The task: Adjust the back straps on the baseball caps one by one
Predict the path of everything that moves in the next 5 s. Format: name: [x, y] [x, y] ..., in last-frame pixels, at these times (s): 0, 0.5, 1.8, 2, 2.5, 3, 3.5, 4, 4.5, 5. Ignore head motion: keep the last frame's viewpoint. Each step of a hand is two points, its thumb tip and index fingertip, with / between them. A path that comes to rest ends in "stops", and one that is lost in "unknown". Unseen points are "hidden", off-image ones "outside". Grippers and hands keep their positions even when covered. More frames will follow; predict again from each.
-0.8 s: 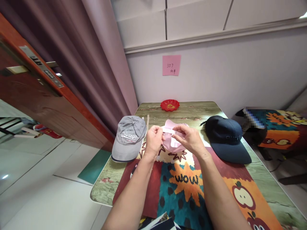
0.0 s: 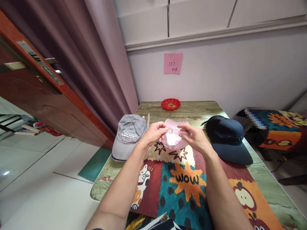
left hand: [171, 129]/[168, 130] [176, 128]/[170, 130] [178, 133]/[175, 132] [179, 132]/[173, 131] [180, 134]/[177, 132] [178, 135]/[177, 132] [179, 136]/[180, 134] stops
right hand: [180, 134]/[177, 128] [172, 132]/[171, 128] [179, 131]/[181, 134] [180, 131]/[182, 136] [180, 132]/[181, 135] [179, 131]/[180, 134] [182, 134]/[182, 136] [180, 131]/[181, 134] [183, 135]/[183, 137] [181, 133]/[183, 135]

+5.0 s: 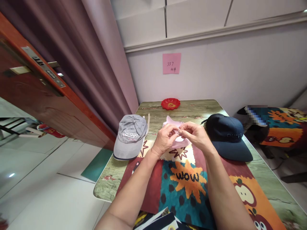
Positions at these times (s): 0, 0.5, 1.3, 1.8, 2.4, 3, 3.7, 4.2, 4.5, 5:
pink baseball cap: [178, 136] [175, 135] [174, 136] [173, 134] [172, 134] [173, 135] [174, 133] [178, 134] [180, 137] [175, 125]
left hand: [179, 134]/[180, 133] [174, 132]/[173, 130] [173, 130]/[173, 134] [167, 131]/[165, 133] [170, 129]/[169, 132] [170, 130]/[169, 132] [173, 135]/[172, 138] [156, 129]/[163, 123] [161, 130]/[173, 122] [156, 112]/[160, 110]
right hand: [180, 131]/[182, 133] [174, 134]/[174, 123] [174, 132]/[173, 129] [176, 132]/[175, 129] [171, 136]/[172, 128] [178, 131]/[178, 133] [177, 134]/[178, 139] [200, 132]/[193, 124] [192, 139]/[187, 137] [197, 120]/[192, 116]

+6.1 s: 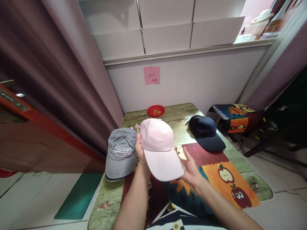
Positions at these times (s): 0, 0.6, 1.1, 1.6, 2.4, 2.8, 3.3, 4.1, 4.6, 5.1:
pink baseball cap: [160, 147] [207, 103] [207, 128] [215, 98] [206, 129] stops
gray baseball cap with white lettering: [121, 152] [121, 152] [121, 152] [121, 152] [121, 152] [121, 152] [121, 152] [122, 153] [122, 153] [151, 151]
left hand: [142, 132]/[155, 128] [174, 154]/[174, 154] [173, 156]/[174, 156] [173, 156]/[174, 156] [173, 156]/[174, 156] [173, 159]/[175, 159] [174, 160]/[175, 160] [112, 135]/[108, 134] [111, 140]/[110, 141] [141, 140]/[143, 139]
right hand: [179, 147]/[170, 149] [220, 123]/[221, 119] [223, 142]/[228, 141] [227, 117]/[229, 116] [228, 140]/[241, 139] [204, 135]/[216, 127] [200, 134]/[214, 127] [151, 134]/[152, 135] [134, 138]/[138, 142] [159, 131]/[159, 131]

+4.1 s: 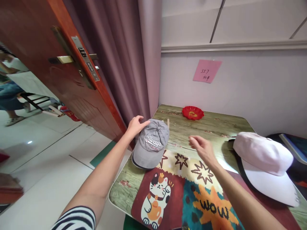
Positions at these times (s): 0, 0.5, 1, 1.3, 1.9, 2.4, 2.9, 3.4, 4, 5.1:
gray baseball cap with white lettering: [152, 142] [154, 143] [188, 156] [204, 135] [197, 154] [199, 153] [201, 154] [205, 155] stops
left hand: [149, 122]/[144, 119] [150, 128]/[147, 128] [188, 145]/[187, 143] [193, 141]/[197, 131] [193, 153]/[197, 154] [198, 158]/[198, 158] [205, 155]/[200, 151] [208, 159]/[204, 154] [214, 158]/[205, 151] [210, 155]/[205, 155]
right hand: [190, 138]/[189, 139] [170, 135]/[172, 139] [213, 143]/[209, 141] [229, 146]/[229, 135] [207, 158]/[207, 159] [215, 161]/[215, 164] [212, 154]/[211, 154] [217, 150]/[214, 152] [215, 153]/[217, 161] [208, 158]/[206, 153]

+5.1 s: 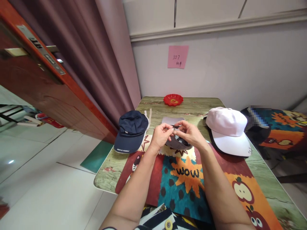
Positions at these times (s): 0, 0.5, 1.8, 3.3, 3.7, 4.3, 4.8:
left hand: [175, 129]/[172, 131] [166, 128]/[164, 129] [172, 126]/[171, 130] [177, 133]/[174, 132] [180, 131]/[177, 129] stops
right hand: [174, 131]/[174, 129] [173, 133]/[172, 130] [171, 131]/[169, 128] [179, 128]/[181, 131] [181, 129]/[182, 132] stops

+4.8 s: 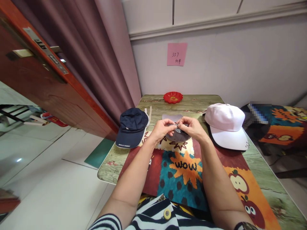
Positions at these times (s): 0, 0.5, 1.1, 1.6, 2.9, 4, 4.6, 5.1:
left hand: [179, 126]/[175, 126] [180, 129]/[176, 124] [180, 132]/[178, 127] [178, 130]/[175, 125] [169, 125]/[167, 125] [174, 125]/[171, 127] [173, 126]/[171, 128] [165, 131]/[167, 128]
right hand: [179, 125]/[181, 128] [179, 124]/[180, 127] [179, 129]/[181, 131] [175, 126]/[178, 127] [174, 127]/[172, 123] [175, 129]/[173, 124] [172, 129]/[172, 126] [194, 125]/[188, 120]

